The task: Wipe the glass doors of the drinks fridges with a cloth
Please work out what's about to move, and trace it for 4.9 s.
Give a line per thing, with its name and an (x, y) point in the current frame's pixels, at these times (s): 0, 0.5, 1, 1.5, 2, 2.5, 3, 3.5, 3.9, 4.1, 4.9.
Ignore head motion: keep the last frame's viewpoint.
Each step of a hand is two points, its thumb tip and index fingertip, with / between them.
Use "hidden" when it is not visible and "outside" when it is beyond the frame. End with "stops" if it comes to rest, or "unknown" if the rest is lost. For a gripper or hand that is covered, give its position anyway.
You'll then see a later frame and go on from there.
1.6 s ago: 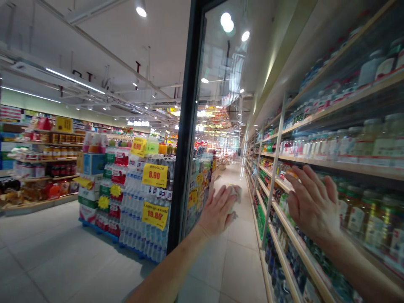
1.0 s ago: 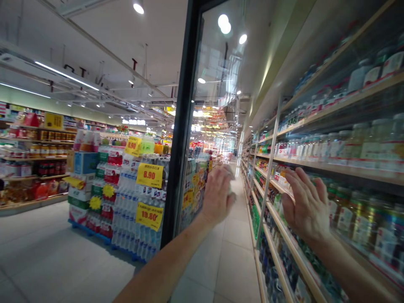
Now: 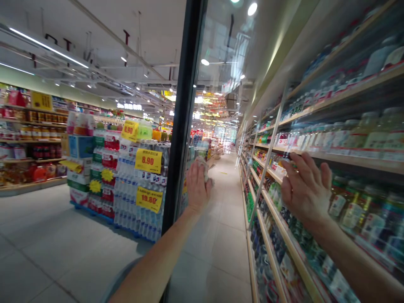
small white cloth: (201, 168) (233, 186) (205, 158) (238, 188) (200, 169) (210, 166) (251, 173) (235, 175) (368, 137) outside (264, 77)
left hand: (214, 186)/(210, 170) (229, 198)/(232, 182) (221, 176)/(217, 159) (227, 192)/(232, 177) (214, 189)/(212, 173) (223, 186)/(220, 168) (255, 191)/(250, 167) (203, 181)/(205, 159) (199, 176)/(203, 160) (199, 175)/(204, 159) (197, 173)/(203, 159)

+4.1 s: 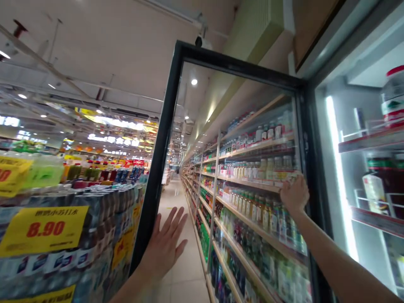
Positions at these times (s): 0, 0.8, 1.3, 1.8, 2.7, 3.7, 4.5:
small white cloth: (293, 180) (228, 148) (214, 159) (183, 170) (220, 229) (220, 247) (298, 261)
left hand: (183, 237)/(188, 216) (179, 234)/(188, 216) (174, 226)/(183, 208) (165, 238)/(173, 218) (174, 243)/(177, 219) (164, 287)/(168, 253) (196, 274)/(191, 240)
right hand: (283, 181)/(293, 172) (230, 164)/(227, 150) (218, 178)/(211, 165) (191, 187)/(181, 174) (235, 243)/(226, 225) (232, 271)/(229, 249) (286, 268)/(291, 247)

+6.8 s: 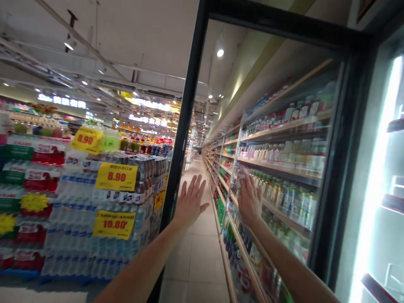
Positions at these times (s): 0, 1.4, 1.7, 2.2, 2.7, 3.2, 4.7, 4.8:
small white cloth: (243, 178) (299, 145) (290, 143) (302, 155) (294, 149) (213, 156) (288, 136) (254, 143)
left hand: (209, 203)/(206, 181) (216, 181)/(212, 159) (215, 181)/(212, 159) (213, 180)/(212, 159) (212, 178)/(211, 160) (203, 175)/(207, 159) (201, 173)/(203, 157) (201, 174)/(203, 157)
right hand: (238, 198)/(237, 186) (288, 154)/(293, 145) (277, 154)/(282, 143) (289, 163)/(296, 153) (276, 159)/(283, 148) (223, 166)/(212, 157) (272, 148)/(278, 133) (251, 156)/(251, 141)

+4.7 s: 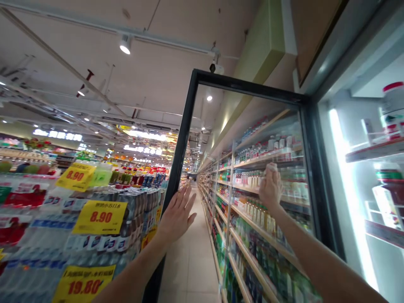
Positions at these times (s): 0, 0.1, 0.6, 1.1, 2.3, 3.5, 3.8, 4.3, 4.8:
small white cloth: (271, 170) (242, 177) (249, 187) (286, 201) (221, 196) (224, 237) (292, 221) (272, 219) (230, 225)
left hand: (195, 212)/(196, 194) (195, 212)/(196, 194) (194, 220)/(196, 202) (194, 220)/(196, 202) (187, 217)/(195, 202) (201, 227)/(195, 207) stops
right hand: (259, 181)/(262, 167) (242, 190)/(239, 176) (248, 202)/(248, 187) (286, 209)/(289, 197) (223, 206)/(215, 195) (235, 245)/(224, 234) (277, 226)/(283, 212) (270, 234)/(271, 219) (239, 231)/(231, 218)

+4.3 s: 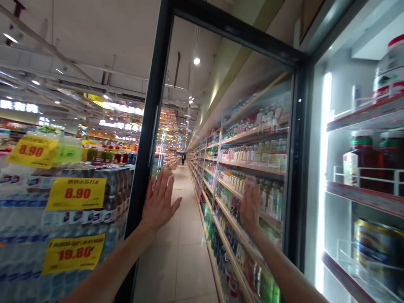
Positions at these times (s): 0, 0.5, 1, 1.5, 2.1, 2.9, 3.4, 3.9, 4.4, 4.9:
small white cloth: (251, 184) (210, 191) (217, 170) (216, 170) (216, 171) (261, 183) (261, 180) (222, 175) (251, 152) (243, 141)
left hand: (180, 195)/(173, 176) (180, 195)/(173, 176) (180, 195)/(174, 176) (180, 195)/(174, 176) (179, 194)/(173, 176) (180, 194)/(174, 176) (180, 195)/(174, 176) (178, 195)/(173, 177) (195, 164)/(193, 147) (194, 165)/(192, 148)
right hand: (248, 197)/(250, 184) (219, 196)/(212, 185) (214, 195)/(209, 182) (216, 187)/(209, 175) (214, 190)/(210, 177) (247, 195)/(250, 181) (251, 191)/(253, 177) (232, 182)/(227, 171) (250, 164)/(249, 154) (241, 151)/(238, 139)

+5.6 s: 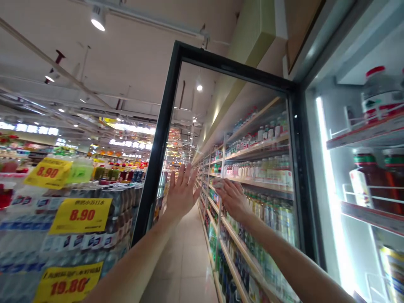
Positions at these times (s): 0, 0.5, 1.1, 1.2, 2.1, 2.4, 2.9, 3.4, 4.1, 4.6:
small white cloth: (220, 185) (253, 181) (216, 180) (216, 179) (179, 148) (200, 184) (192, 167) (197, 192) (192, 177) (208, 209)
left hand: (200, 185)/(197, 169) (199, 185)/(197, 169) (211, 191)/(210, 173) (220, 195)/(219, 177) (194, 171)/(192, 158) (200, 199)/(206, 186) (199, 198)/(203, 184) (195, 218)/(203, 204) (195, 208)/(200, 192) (199, 227)/(210, 212)
right hand: (231, 190)/(222, 180) (252, 193)/(250, 180) (218, 191)/(222, 175) unknown

